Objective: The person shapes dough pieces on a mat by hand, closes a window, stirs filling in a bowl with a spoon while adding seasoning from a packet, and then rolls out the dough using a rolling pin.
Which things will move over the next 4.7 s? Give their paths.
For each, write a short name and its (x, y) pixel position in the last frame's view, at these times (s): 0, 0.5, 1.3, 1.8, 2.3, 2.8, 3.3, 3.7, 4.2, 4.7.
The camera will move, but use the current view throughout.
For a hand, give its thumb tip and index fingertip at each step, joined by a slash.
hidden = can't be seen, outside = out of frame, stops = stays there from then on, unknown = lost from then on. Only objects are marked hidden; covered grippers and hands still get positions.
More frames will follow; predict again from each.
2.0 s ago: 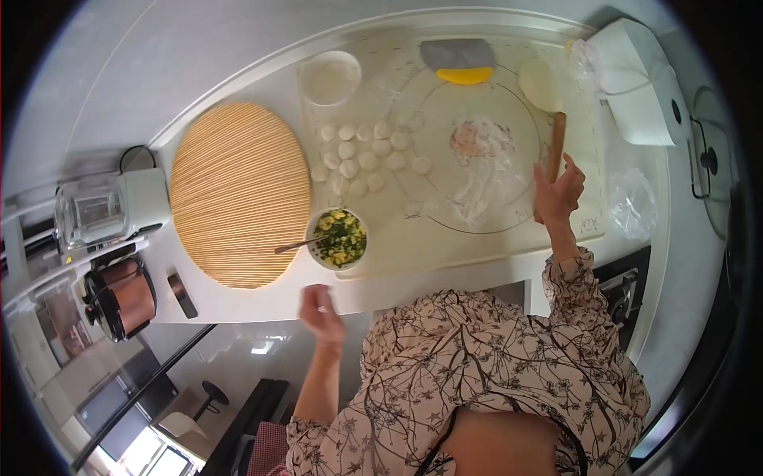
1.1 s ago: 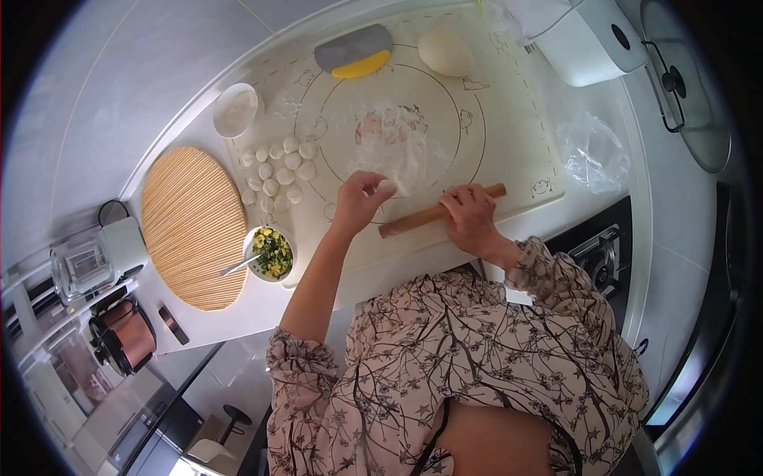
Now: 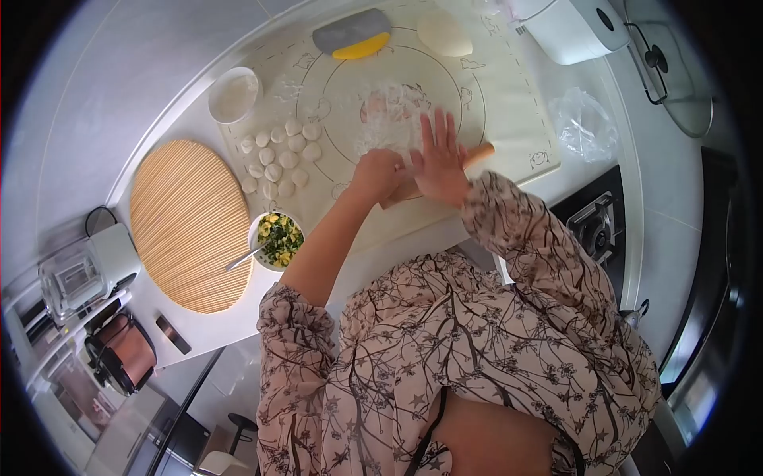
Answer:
wooden rolling pin: (438, 177) (438, 179) (432, 167) (440, 192) (432, 167) (442, 194) (429, 171) (430, 174) (439, 198) (425, 170)
left hand: (398, 171)/(396, 169) (399, 178)/(395, 177) (395, 171)/(390, 168) (393, 173)/(389, 170) (391, 173)/(387, 169) (392, 172)/(391, 169) (394, 178)/(388, 175) (387, 177)/(383, 174) stops
right hand: (417, 156)/(425, 120) (419, 162)/(428, 126) (406, 150)/(418, 113) (417, 169)/(429, 134) (402, 151)/(416, 114) (414, 177)/(424, 141) (399, 158)/(411, 120) (396, 161)/(409, 126) (410, 188)/(421, 152) (392, 153)/(402, 117)

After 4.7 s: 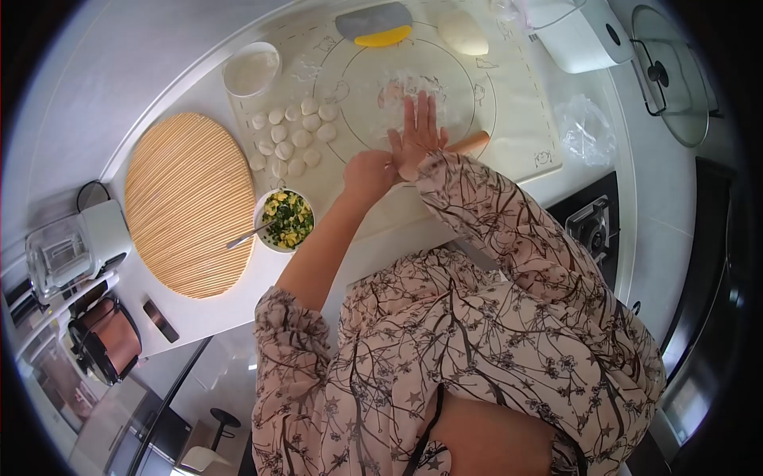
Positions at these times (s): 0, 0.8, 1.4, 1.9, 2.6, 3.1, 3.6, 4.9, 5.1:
wooden rolling pin: (434, 161) (433, 170) (434, 173) (434, 178) (472, 172) (474, 176) (474, 177) (472, 183) (468, 158)
small dough piece: hidden hidden hidden (388, 179) (352, 187) stops
small dough piece: (327, 132) (327, 132) (327, 132) (327, 132) (324, 124) (391, 142) hidden (437, 168) (435, 169)
left hand: (394, 167)/(389, 165) (387, 166)/(383, 164) (387, 170)/(384, 164) (383, 167)/(375, 165) (329, 134)/(314, 130) (386, 141)/(383, 138) (435, 164)/(431, 160) (430, 159)/(425, 161) (430, 158)/(424, 159)
right hand: (402, 143)/(416, 107) (402, 155)/(420, 124) (401, 163)/(417, 129) (399, 165)/(415, 129) (454, 168)/(461, 162) (458, 169)/(467, 136) (455, 158)/(468, 128) (448, 161)/(461, 131) (443, 132)/(456, 104)

